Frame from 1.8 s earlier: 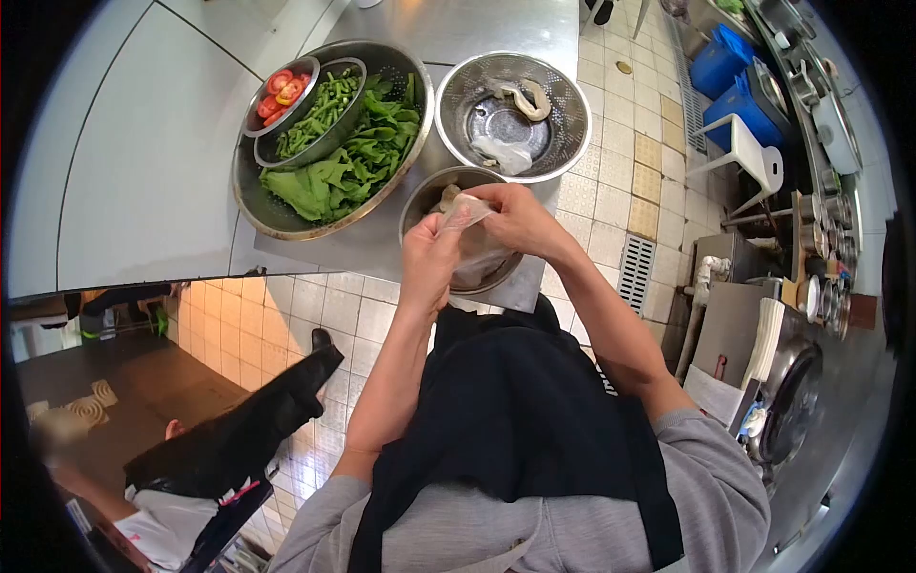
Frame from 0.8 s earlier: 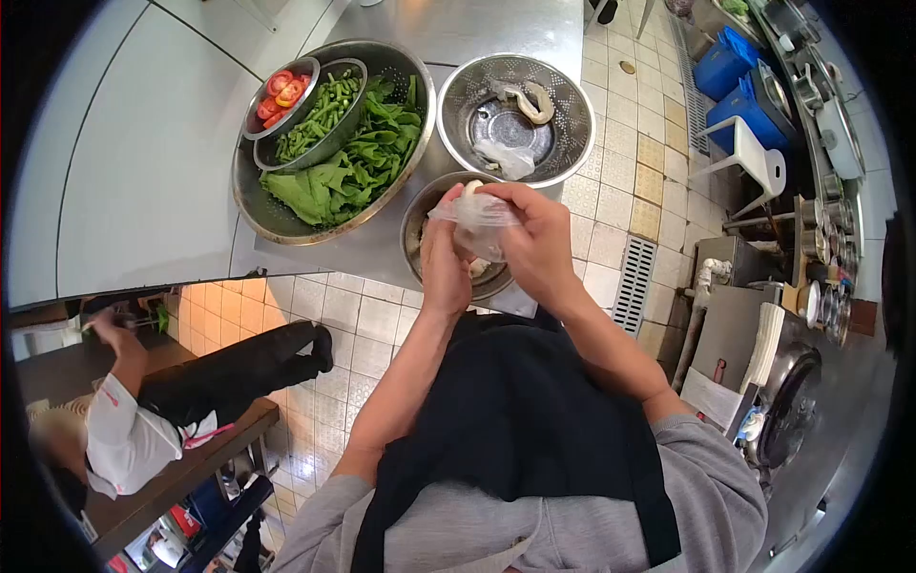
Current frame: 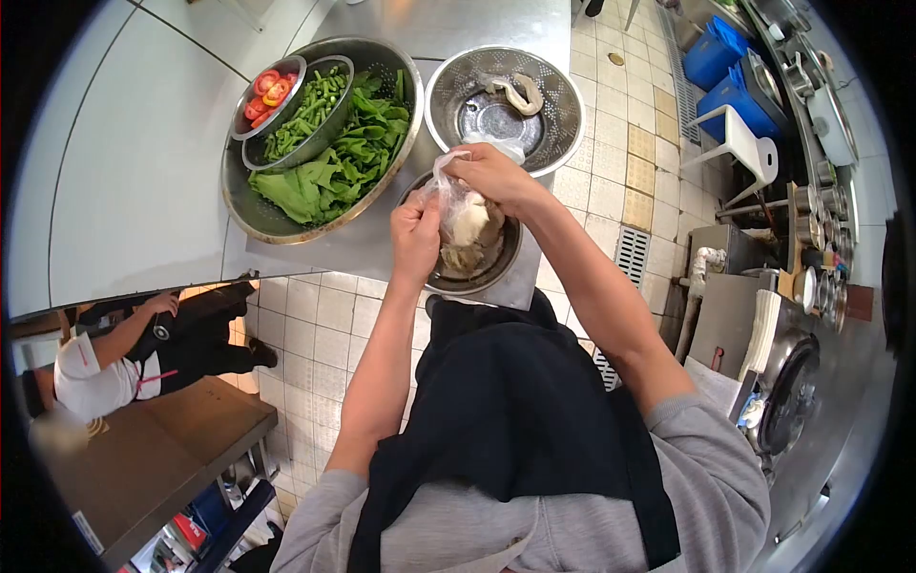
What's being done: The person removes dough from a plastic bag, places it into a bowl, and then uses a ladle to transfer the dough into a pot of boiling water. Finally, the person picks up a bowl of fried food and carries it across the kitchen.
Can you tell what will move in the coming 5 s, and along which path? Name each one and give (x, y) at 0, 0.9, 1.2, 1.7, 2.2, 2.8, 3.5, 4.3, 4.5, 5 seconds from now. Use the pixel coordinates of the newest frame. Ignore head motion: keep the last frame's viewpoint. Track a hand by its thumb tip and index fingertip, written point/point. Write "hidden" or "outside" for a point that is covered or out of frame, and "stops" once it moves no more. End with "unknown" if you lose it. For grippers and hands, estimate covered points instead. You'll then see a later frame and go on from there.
clear plastic bag: (458, 198) (446, 217) (454, 220) (438, 199) (444, 198) (443, 207) (455, 211) (465, 185) (492, 140) (495, 96)
crumpled white plastic bag: (497, 145) (497, 145) (497, 145) (497, 145) (497, 145) (497, 145) (497, 145) (497, 145) (501, 132) (513, 98)
left hand: (439, 194)/(454, 198) (420, 208)/(437, 196) (435, 203)/(463, 201) (413, 182)/(424, 177) (425, 196)/(432, 183) (423, 183)/(435, 179) (477, 240)/(470, 235) (445, 214)/(437, 181) (424, 241)/(411, 214) (409, 285)/(406, 286)
right hand: (442, 169)/(435, 175) (446, 176)/(440, 193) (445, 187)/(444, 206) (472, 206)/(463, 194) (461, 176)/(459, 164) (467, 208)/(449, 192) (464, 197)/(441, 181) (505, 186)/(495, 172) (508, 140)/(501, 131) (516, 113)/(510, 85)

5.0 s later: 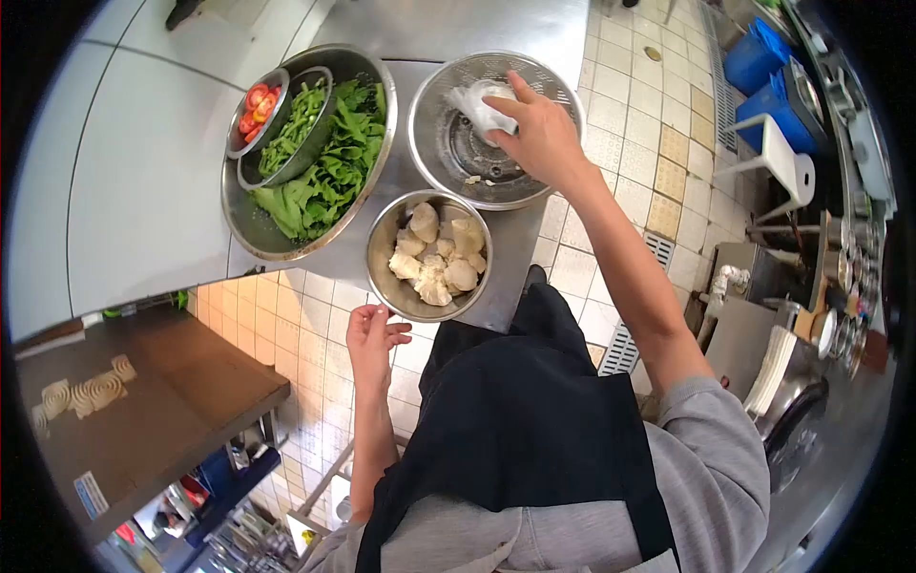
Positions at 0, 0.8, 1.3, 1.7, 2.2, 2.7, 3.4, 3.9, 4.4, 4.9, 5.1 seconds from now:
clear plastic bag: (484, 107) (501, 120) (501, 120) hidden hidden hidden hidden hidden hidden hidden hidden
small steel bowl of dough pieces: (428, 256) (426, 259) (589, 419) (678, 435) (754, 464) (741, 532) (728, 521) stops
long steel ladle with wooden grip: hidden (699, 527) (699, 527) (704, 530) (709, 535) outside (630, 537) (633, 539) (638, 566) outside (707, 568)
left hand: (379, 309)/(379, 307) (380, 283)/(388, 284) (537, 432)/(532, 436) (648, 444)/(648, 443) (753, 462)/(757, 459) (744, 524)/(745, 522) (727, 517)/(727, 512) (725, 532)/(723, 530) (722, 527)/(720, 525) (731, 522)/(730, 521) (735, 512)/(734, 511)
right hand: (493, 134)/(487, 103) (517, 466)/(534, 464) (574, 512)/(578, 517) (691, 529)/(688, 537) (696, 534)/(692, 536) (669, 563)/(663, 565) (628, 530)/(620, 527) (637, 528)/(632, 527) (634, 566)/(634, 558) outside outside/(697, 571)

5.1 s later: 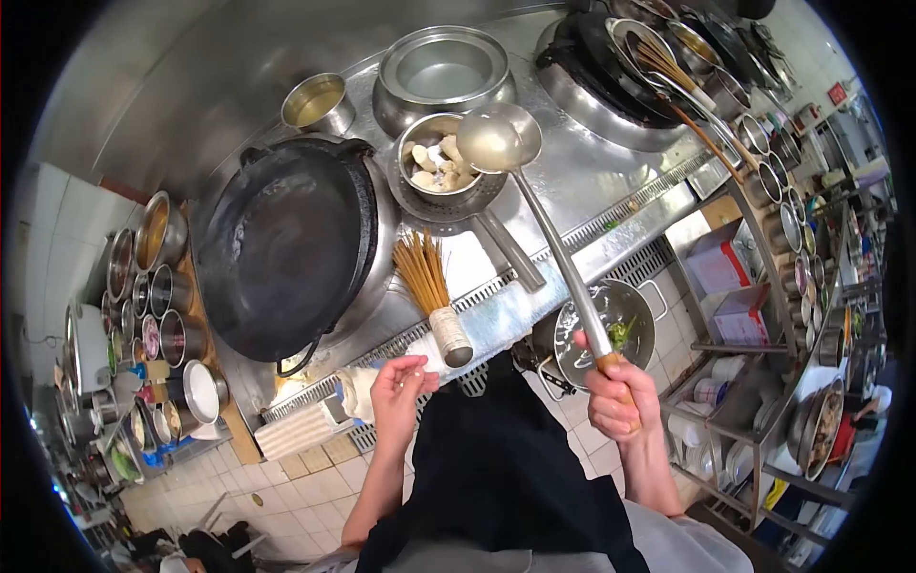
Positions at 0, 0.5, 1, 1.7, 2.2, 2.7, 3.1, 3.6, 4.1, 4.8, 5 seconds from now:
long steel ladle with wooden grip: (552, 244) (550, 206) (537, 199) (637, 371) (601, 382) (609, 396) (634, 337) (541, 230) (547, 204) (528, 209) (520, 217)
left hand: (418, 368)/(419, 360) (411, 384)/(411, 373) (459, 401)/(453, 392) (471, 403)/(457, 372) (469, 407)/(457, 369) (468, 404)/(457, 370) (470, 404)/(458, 374) (473, 401)/(458, 373) (471, 401)/(459, 375) (472, 398)/(457, 369) (483, 415)/(479, 394)
right hand: (613, 369)/(582, 335) (593, 319)/(579, 283) (583, 335)/(583, 291) (620, 490)/(632, 462) (586, 459)/(591, 443) (611, 480)/(605, 461) (654, 481)/(636, 445) (588, 341)/(568, 302) (585, 345)/(591, 295) (572, 347)/(579, 295) (571, 338)/(575, 289)

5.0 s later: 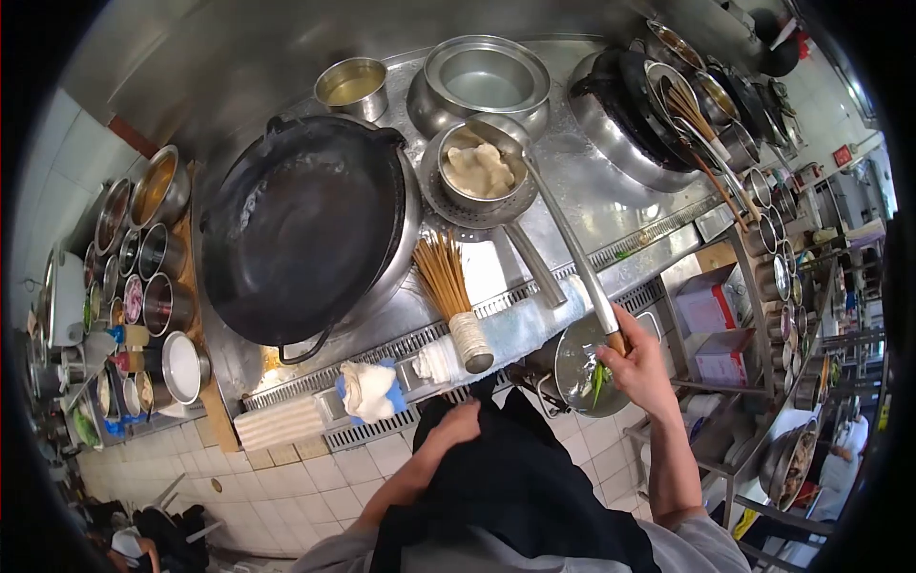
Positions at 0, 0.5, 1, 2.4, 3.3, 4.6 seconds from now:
long steel ladle with wooden grip: (564, 233) (567, 231) (572, 225) (573, 209) (564, 222) (637, 396)
left hand: (481, 425)/(477, 404) (483, 199)/(480, 204) (470, 193)/(465, 196) (462, 190)/(457, 192) (466, 191)/(461, 195) (455, 360)/(454, 345)
right hand: (602, 353)/(610, 307) (624, 349)/(628, 301) (650, 332)/(645, 279) (642, 295)/(627, 255) (627, 305)/(615, 265) (594, 516)/(620, 484)

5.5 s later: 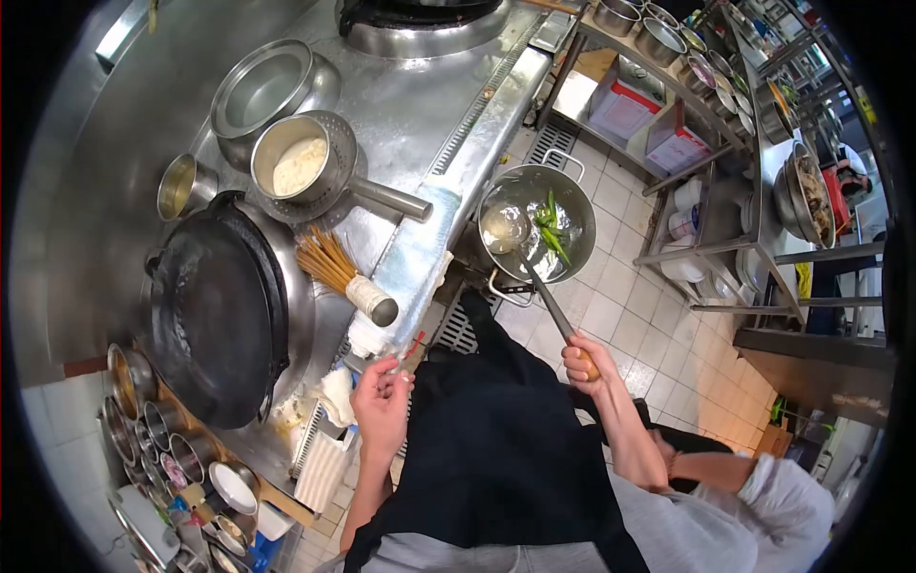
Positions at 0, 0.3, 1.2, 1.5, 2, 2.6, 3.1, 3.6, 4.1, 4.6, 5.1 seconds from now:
long steel ladle with wooden grip: (541, 289) (569, 288) (351, 168) (338, 162) (337, 169) (328, 153) (320, 159) (312, 144) (329, 166) (309, 134) (326, 151)
left hand: (403, 376)/(397, 365) (417, 361)/(413, 351) (394, 367)/(386, 359) (389, 371)/(380, 361) (379, 353)/(375, 343) (290, 191)/(285, 195) stops
right hand: (574, 336)/(573, 337) (603, 362)/(596, 348) (465, 219)/(423, 201) (426, 221)/(404, 182) (447, 185)/(409, 157) (418, 180)/(389, 143) (376, 165)/(379, 159) (409, 172)/(392, 140) (370, 168)/(384, 164) (399, 162)/(385, 134) (414, 164)/(382, 129)

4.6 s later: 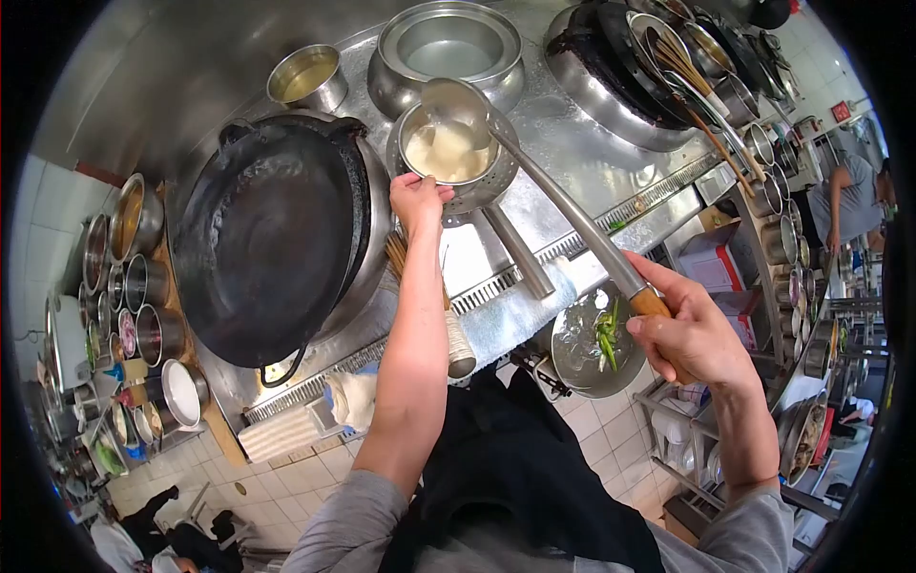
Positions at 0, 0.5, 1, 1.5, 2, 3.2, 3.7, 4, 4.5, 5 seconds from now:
long steel ladle with wooden grip: (555, 198) (531, 202) (545, 230) (542, 221) (601, 293) (609, 423) (644, 358) (572, 280) (559, 227) (521, 233)
left hand: (431, 177)/(419, 175) (429, 176)/(419, 174) (431, 177)/(420, 174) (448, 301)/(436, 278) (453, 382)/(449, 362) (469, 426)/(469, 411) (459, 422)/(460, 408) (430, 421)/(428, 406) (416, 417)/(414, 406) (420, 409)/(417, 396)
right hand: (636, 327)/(620, 264) (604, 288)/(597, 230) (618, 317)/(596, 273) (600, 363)/(599, 300) (595, 440)/(609, 383) (601, 498)/(603, 481) (653, 501)/(647, 453) (636, 417)/(606, 371) (598, 382)/(603, 308) (565, 335)/(564, 284)

